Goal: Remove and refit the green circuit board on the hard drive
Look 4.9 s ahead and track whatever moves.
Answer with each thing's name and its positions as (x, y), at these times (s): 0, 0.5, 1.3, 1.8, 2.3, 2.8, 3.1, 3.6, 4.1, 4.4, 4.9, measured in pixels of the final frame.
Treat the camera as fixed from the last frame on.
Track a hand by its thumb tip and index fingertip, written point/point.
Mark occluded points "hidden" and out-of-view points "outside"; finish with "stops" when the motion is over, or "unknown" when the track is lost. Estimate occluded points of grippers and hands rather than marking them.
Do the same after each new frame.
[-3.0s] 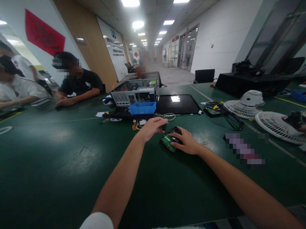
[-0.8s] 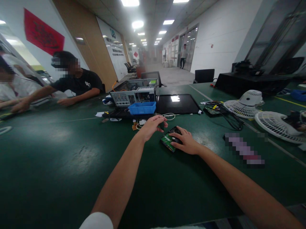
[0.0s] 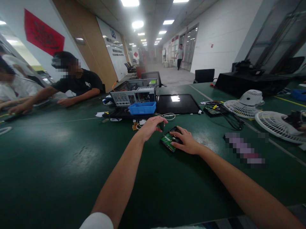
left hand: (165, 119)/(168, 122) (165, 119)/(166, 121) (167, 120)/(169, 122) (164, 118)/(168, 121) (167, 118)/(169, 122) (164, 118)/(166, 120) (164, 119)/(166, 122) (165, 117)/(166, 122) (170, 122)/(170, 124) (168, 122)/(170, 121) (162, 119)/(165, 121)
right hand: (173, 143)/(171, 133) (173, 143)/(171, 133) (173, 143)/(171, 132) (173, 143)/(171, 132) (173, 143)/(171, 131) (173, 143)/(171, 131) (173, 143)/(171, 131) (173, 143)/(171, 131) (173, 143)/(171, 131) (173, 143)/(171, 131) (174, 141)/(173, 127)

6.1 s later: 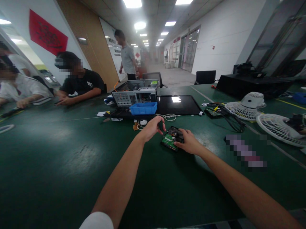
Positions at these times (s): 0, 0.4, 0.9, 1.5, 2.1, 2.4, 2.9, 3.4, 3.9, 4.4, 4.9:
small dark-handled screwdriver: (161, 127) (162, 127) (162, 128) (166, 128) (167, 130) (167, 130) (167, 129) (166, 129) (167, 129) stops
left hand: (162, 118)/(164, 121) (164, 119)/(166, 122) (164, 119)/(166, 122) (167, 119)/(169, 123) (170, 122)/(171, 125) (170, 122)/(170, 124) (169, 122)/(170, 125) (168, 122)/(171, 124) (169, 122)/(171, 125) (171, 123)/(172, 125) (171, 124)/(174, 128)
right hand: (175, 142)/(178, 128) (177, 137)/(176, 126) stops

